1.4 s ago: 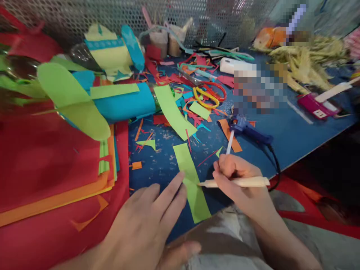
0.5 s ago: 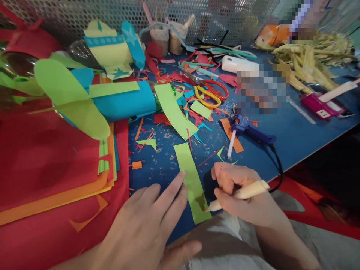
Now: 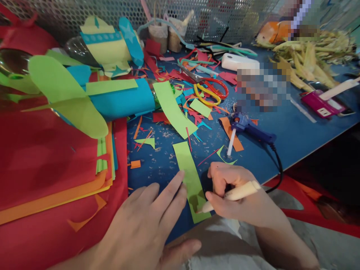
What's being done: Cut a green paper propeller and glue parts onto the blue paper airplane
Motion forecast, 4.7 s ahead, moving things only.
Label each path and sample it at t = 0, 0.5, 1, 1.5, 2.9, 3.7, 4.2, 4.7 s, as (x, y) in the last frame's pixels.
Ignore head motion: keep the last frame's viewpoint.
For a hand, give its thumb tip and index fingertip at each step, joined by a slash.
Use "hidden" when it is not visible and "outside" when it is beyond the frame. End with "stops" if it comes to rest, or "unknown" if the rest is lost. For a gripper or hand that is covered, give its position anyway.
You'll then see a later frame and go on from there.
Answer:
light green paper strip: (192, 182) (181, 175) (181, 175) (181, 175) (181, 175) (181, 175) (165, 190) (165, 189)
white marker pen: (232, 196) (244, 163) (223, 181) (210, 186) (202, 179) (198, 120) stops
translucent marker cap: hidden hidden (168, 185) (175, 193) (172, 178) (189, 105) stops
scissors with yellow and red handles: (204, 86) (204, 86) (204, 86) (204, 86) (204, 86) (201, 90) (210, 51) (198, 34)
left hand: (193, 239)/(186, 191) (178, 210)/(177, 177) (163, 190)/(172, 175) (170, 195)/(182, 185) (164, 188)/(166, 164) (173, 194)/(186, 171) (166, 190)/(188, 176) (172, 194)/(181, 184)
right hand: (207, 197)/(230, 203) (259, 151)/(248, 163) (232, 173)/(241, 183) (215, 183)/(224, 187) (230, 175)/(211, 176) (204, 93)/(204, 89) (209, 57)/(210, 47) (196, 34)/(193, 35)

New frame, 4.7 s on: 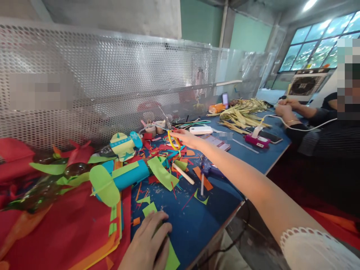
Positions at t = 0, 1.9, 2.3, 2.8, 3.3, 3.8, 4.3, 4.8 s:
light green paper strip: (162, 238) (144, 188) (158, 204) (155, 198) (130, 187) (134, 191) (136, 192) (135, 185)
scissors with yellow and red handles: (170, 133) (176, 159) (162, 178) (165, 174) (165, 182) (164, 193) (163, 192) (165, 190)
left hand: (167, 241)/(173, 230) (148, 168)/(142, 167) (155, 187)/(149, 184) (154, 184)/(149, 184) (125, 174)/(122, 176) (129, 177)/(124, 181) (132, 179)/(128, 182) (132, 177)/(125, 180)
right hand: (169, 135)/(169, 133) (164, 160)/(166, 177) (150, 189)/(161, 181) (152, 183)/(164, 177) unknown

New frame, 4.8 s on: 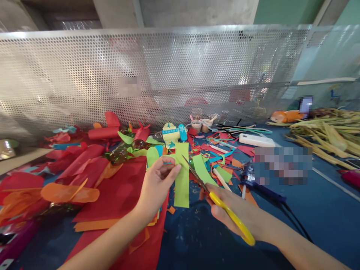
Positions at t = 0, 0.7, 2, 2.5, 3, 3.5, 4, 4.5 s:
light green paper strip: (182, 175) (185, 175) (184, 183) stops
left hand: (182, 167)/(175, 167) (182, 167)/(176, 169) (186, 170)/(183, 176) (186, 172)/(183, 176) (187, 173)/(185, 179) stops
right hand: (207, 206)/(204, 204) (207, 207)/(205, 206) (214, 210)/(213, 206) (213, 211)/(218, 208) (212, 212)/(219, 210) (211, 211)/(212, 208) (211, 211)/(211, 207) (211, 211)/(215, 210)

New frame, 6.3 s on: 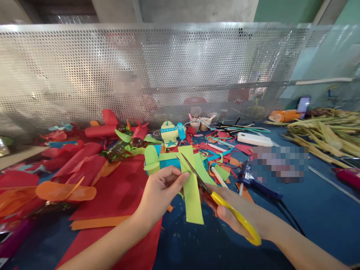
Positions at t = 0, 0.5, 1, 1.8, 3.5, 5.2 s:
left hand: (188, 175)/(181, 182) (193, 179)/(187, 185) (194, 178)/(189, 185) (194, 177)/(189, 185) (186, 172)/(181, 182) (183, 168)/(180, 180)
right hand: (216, 209)/(206, 210) (212, 200)/(207, 213) (209, 194)/(213, 218) (208, 195)/(214, 219) (211, 200)/(200, 214) (210, 200)/(215, 216)

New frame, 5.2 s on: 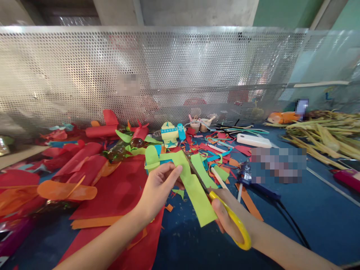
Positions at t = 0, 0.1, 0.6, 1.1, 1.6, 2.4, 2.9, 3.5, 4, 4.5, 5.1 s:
light green paper strip: (195, 188) (193, 186) (188, 185) (184, 191) (189, 194) (181, 194) (169, 187) (168, 180) (176, 196) (157, 181) (156, 183)
scissors with yellow and red handles: (211, 195) (211, 195) (210, 195) (209, 197) (210, 196) (211, 197) (210, 195) (214, 192) (213, 195) (209, 200) (205, 203)
left hand: (184, 168)/(181, 180) (184, 168)/(180, 180) (182, 167)/(181, 175) (186, 168)/(183, 181) (186, 170)/(185, 182) (185, 169)/(182, 182) (183, 166)/(180, 174) (177, 162)/(181, 161) (197, 188)/(191, 178) (183, 174)/(184, 177) (184, 175)/(180, 175)
right hand: (210, 198)/(215, 215) (209, 198)/(214, 215) (205, 200)/(213, 216) (210, 206)/(205, 211) (209, 202)/(206, 214) (206, 202)/(211, 213) (205, 200)/(213, 212) (219, 191)/(211, 209) (218, 200)/(209, 211) (208, 210)/(209, 211) (207, 221)/(203, 219)

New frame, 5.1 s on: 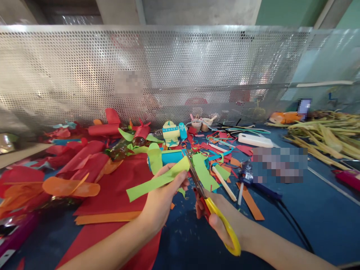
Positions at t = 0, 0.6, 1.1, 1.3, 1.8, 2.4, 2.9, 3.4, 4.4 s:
light green paper strip: (159, 181) (161, 183) (159, 181) (158, 176) (162, 172) (165, 171) (160, 164) (160, 161) (162, 147)
left hand: (186, 172)/(182, 173) (189, 174)/(186, 175) (189, 174)/(184, 173) (186, 171)/(181, 171) (184, 168)/(182, 177) (186, 168)/(183, 175) (183, 166)/(180, 174) (180, 165)/(178, 173) (174, 160)/(171, 164)
right hand: (210, 218)/(205, 216) (209, 211)/(204, 213) (212, 212)/(209, 215) (210, 210)/(212, 213) (213, 206)/(209, 210) (214, 205)/(211, 210) (210, 203)/(211, 211) (209, 203)/(213, 211) (205, 204)/(214, 214)

